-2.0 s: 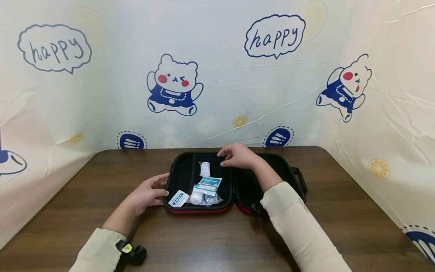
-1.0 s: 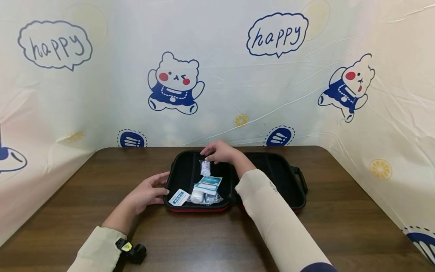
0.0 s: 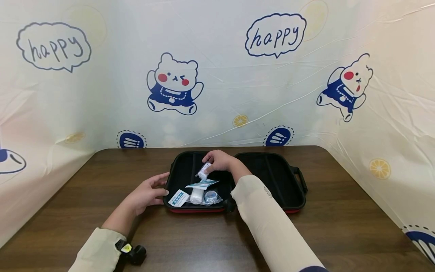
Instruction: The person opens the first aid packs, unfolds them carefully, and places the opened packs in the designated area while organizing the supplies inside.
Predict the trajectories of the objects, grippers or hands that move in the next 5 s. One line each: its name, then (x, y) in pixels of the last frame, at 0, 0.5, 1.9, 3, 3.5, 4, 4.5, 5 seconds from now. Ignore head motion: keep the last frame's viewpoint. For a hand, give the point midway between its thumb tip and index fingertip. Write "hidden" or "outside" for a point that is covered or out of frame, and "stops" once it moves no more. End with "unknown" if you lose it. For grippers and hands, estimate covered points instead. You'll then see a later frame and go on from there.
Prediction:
small wrapped bandage roll with printed label: (204, 170) (209, 166) (250, 155) (279, 157) (278, 161) stops
right hand: (197, 167) (204, 162) (246, 151) (277, 152) (275, 157) (271, 158) stops

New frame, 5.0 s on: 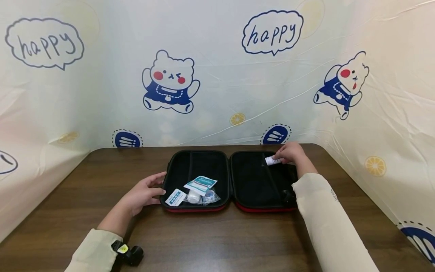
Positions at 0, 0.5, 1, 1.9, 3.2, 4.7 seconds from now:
small wrapped bandage roll with printed label: (273, 160) (267, 160) (262, 161) (254, 162) stops
flat teal and white packet: (200, 185) (200, 185) (200, 185) (200, 185) (200, 185) (213, 176)
right hand: (269, 158) (265, 158) (261, 157) (256, 157) (222, 163) (215, 165)

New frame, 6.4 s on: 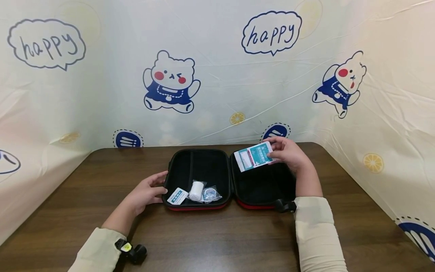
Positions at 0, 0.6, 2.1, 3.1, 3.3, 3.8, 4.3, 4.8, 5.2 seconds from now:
flat teal and white packet: (254, 156) (274, 155) (280, 171) (267, 173) (263, 174) (257, 176) stops
right hand: (259, 149) (281, 148) (284, 163) (274, 166) (270, 167) (265, 170) (264, 172) (265, 166) (258, 163)

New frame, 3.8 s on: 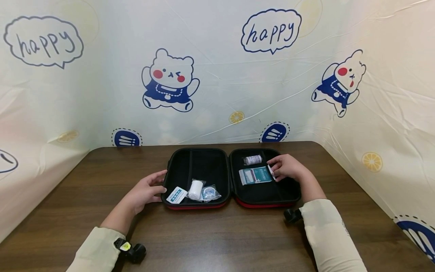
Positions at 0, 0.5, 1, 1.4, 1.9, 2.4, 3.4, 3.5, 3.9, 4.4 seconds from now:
right hand: (264, 169) (263, 171) (265, 165) (257, 162) (242, 162) (224, 167) (200, 174) (199, 175) (193, 178) (187, 186)

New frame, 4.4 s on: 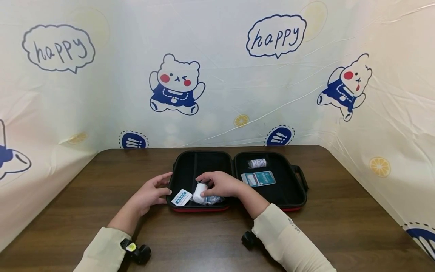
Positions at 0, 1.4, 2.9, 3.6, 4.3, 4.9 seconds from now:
white gauze roll in clear wrapper: (200, 193) (210, 178) (243, 165) (263, 169) (277, 172) (287, 180)
right hand: (192, 188) (209, 173) (244, 162) (264, 166) (278, 169) (286, 176)

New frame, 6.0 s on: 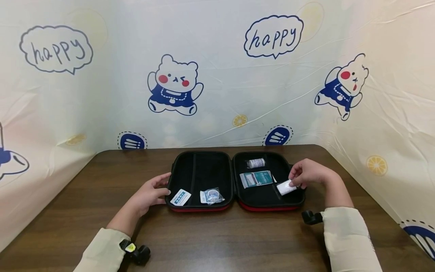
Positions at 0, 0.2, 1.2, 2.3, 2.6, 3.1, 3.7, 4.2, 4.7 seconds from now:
white gauze roll in clear wrapper: (286, 187) (285, 188) (270, 191) (266, 186) (265, 187) (264, 187) (264, 190) stops
right hand: (284, 183) (283, 185) (273, 188) (273, 184) (271, 181) (268, 184) (270, 186) (276, 182) (287, 173)

